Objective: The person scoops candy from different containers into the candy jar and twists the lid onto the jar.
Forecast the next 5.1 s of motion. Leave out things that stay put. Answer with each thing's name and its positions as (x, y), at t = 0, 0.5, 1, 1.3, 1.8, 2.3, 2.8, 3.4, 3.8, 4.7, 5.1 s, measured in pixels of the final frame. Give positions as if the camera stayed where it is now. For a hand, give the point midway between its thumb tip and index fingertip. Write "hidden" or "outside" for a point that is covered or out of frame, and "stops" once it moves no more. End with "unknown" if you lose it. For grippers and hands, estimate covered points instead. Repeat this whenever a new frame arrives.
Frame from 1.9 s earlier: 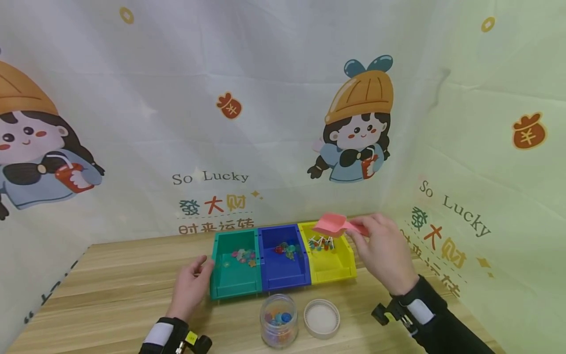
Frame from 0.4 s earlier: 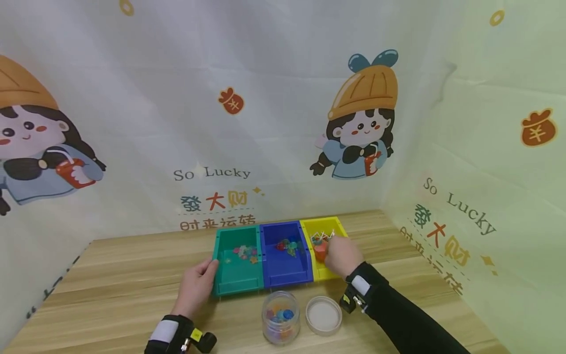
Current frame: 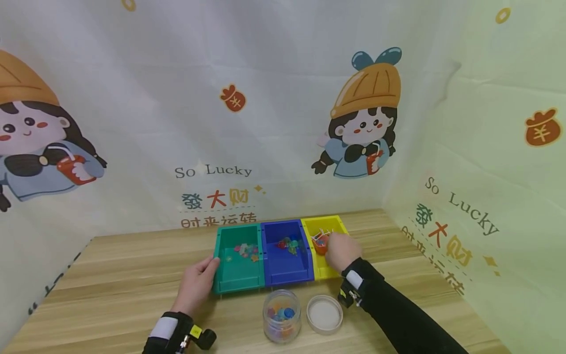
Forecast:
pink plastic scoop: (321, 246) (319, 246) (319, 244) (320, 243) (320, 241) (320, 239) (322, 237) (322, 231) (323, 227) (332, 218) (332, 216)
bunch of small lollipops with white sticks: (321, 239) (320, 240) (320, 242) (321, 242) (322, 245) (323, 243) (324, 241) (323, 233) (323, 230) (332, 219) (332, 217)
right hand: (321, 246) (319, 245) (321, 246) (322, 244) (322, 244) (322, 245) (322, 245) (325, 244) (325, 241) (334, 229) (336, 223)

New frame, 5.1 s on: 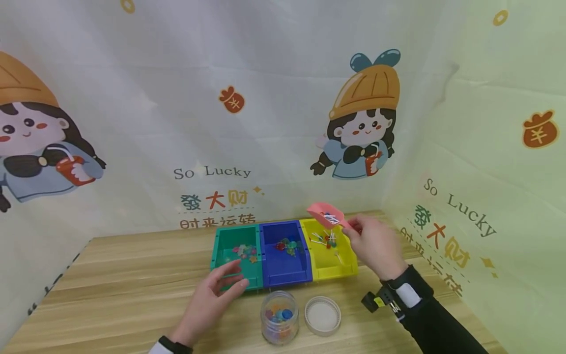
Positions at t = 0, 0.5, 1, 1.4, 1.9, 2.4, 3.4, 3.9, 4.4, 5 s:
pink plastic scoop: (330, 217) (324, 221) (314, 237) (309, 251) (307, 274) (305, 288) (304, 292) (303, 292) (302, 292) (289, 274)
bunch of small lollipops with white sticks: (331, 218) (327, 223) (319, 239) (313, 252) (310, 275) (305, 290) (281, 316) stops
left hand: (241, 263) (260, 283) (273, 295) (277, 298) (276, 298) (277, 299) (275, 300) (276, 300) (276, 300) (258, 275)
right hand: (335, 224) (332, 225) (327, 239) (323, 250) (319, 265) (314, 274) (312, 277) (312, 278) (310, 278) (300, 266)

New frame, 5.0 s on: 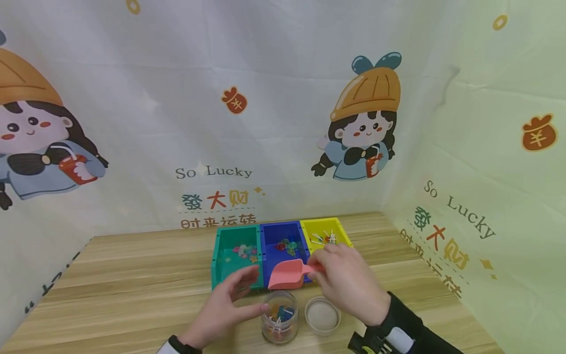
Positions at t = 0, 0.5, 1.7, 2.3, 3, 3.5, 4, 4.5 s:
pink plastic scoop: (290, 273) (277, 263) (238, 272) hidden hidden (230, 249) stops
bunch of round pastel candies: (245, 251) (245, 251) (245, 251) hidden hidden hidden (228, 249) (229, 248)
left hand: (259, 275) (230, 245) (213, 249) stops
right hand: (301, 266) (287, 256) (244, 256) (233, 257) (235, 252) (230, 246) (233, 250) (234, 252)

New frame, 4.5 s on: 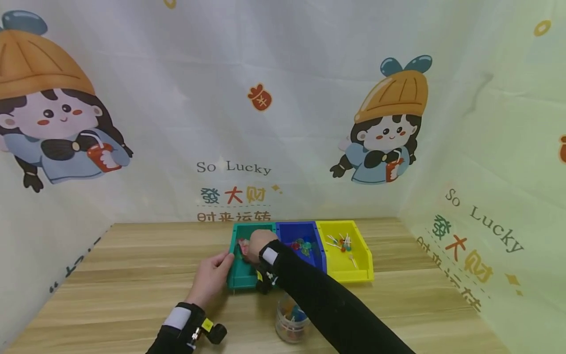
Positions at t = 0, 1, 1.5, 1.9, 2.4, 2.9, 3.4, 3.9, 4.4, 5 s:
pink plastic scoop: (244, 248) (246, 241) (250, 234) (251, 232) (258, 228) (260, 230) (268, 230) (280, 230) (294, 236) (312, 247)
bunch of round pastel candies: (243, 244) (246, 235) (251, 234) (252, 233) (258, 230) (260, 232) (268, 231) (281, 231) (296, 237) (318, 250)
left hand: (230, 245) (230, 244) (231, 244) (231, 245) (230, 245) (227, 244) (225, 242) (234, 236) (258, 255) (282, 290)
right hand: (248, 248) (253, 252) (253, 250) (255, 249) (259, 245) (265, 246) (276, 239) (289, 236) (303, 240) (323, 250)

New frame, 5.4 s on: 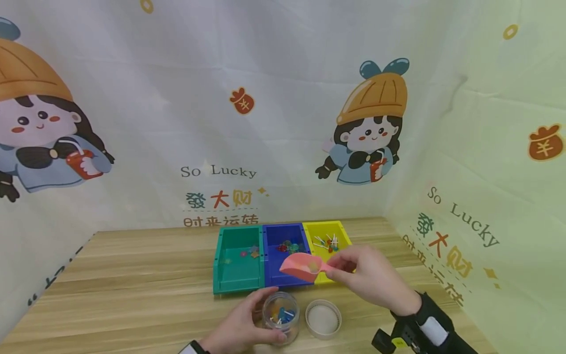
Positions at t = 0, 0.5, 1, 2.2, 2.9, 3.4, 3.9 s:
pink plastic scoop: (304, 266) (307, 283) (307, 293) (307, 294) (303, 283) (303, 257) (302, 249)
bunch of round pastel candies: (312, 267) (313, 284) (305, 294) hidden hidden hidden hidden
left hand: (275, 299) (277, 302) (277, 302) (277, 301) (270, 288) (241, 248) (213, 237)
right hand: (315, 266) (316, 276) (312, 280) (311, 280) (309, 272) (310, 251) (306, 243)

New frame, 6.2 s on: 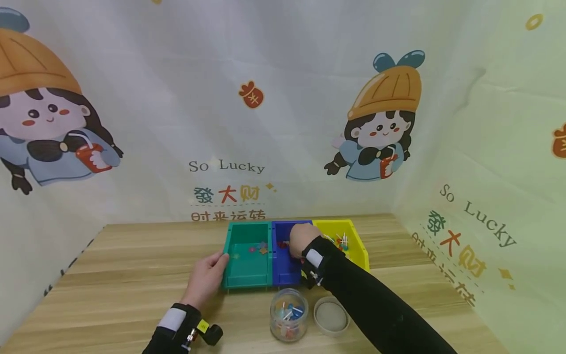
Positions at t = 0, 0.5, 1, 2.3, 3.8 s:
pink plastic scoop: hidden hidden (289, 245) (299, 229) (322, 231)
bunch of translucent green and yellow candies: hidden hidden (288, 242) (296, 226) (326, 235)
left hand: (225, 245) (224, 246) (225, 246) (226, 246) (253, 256)

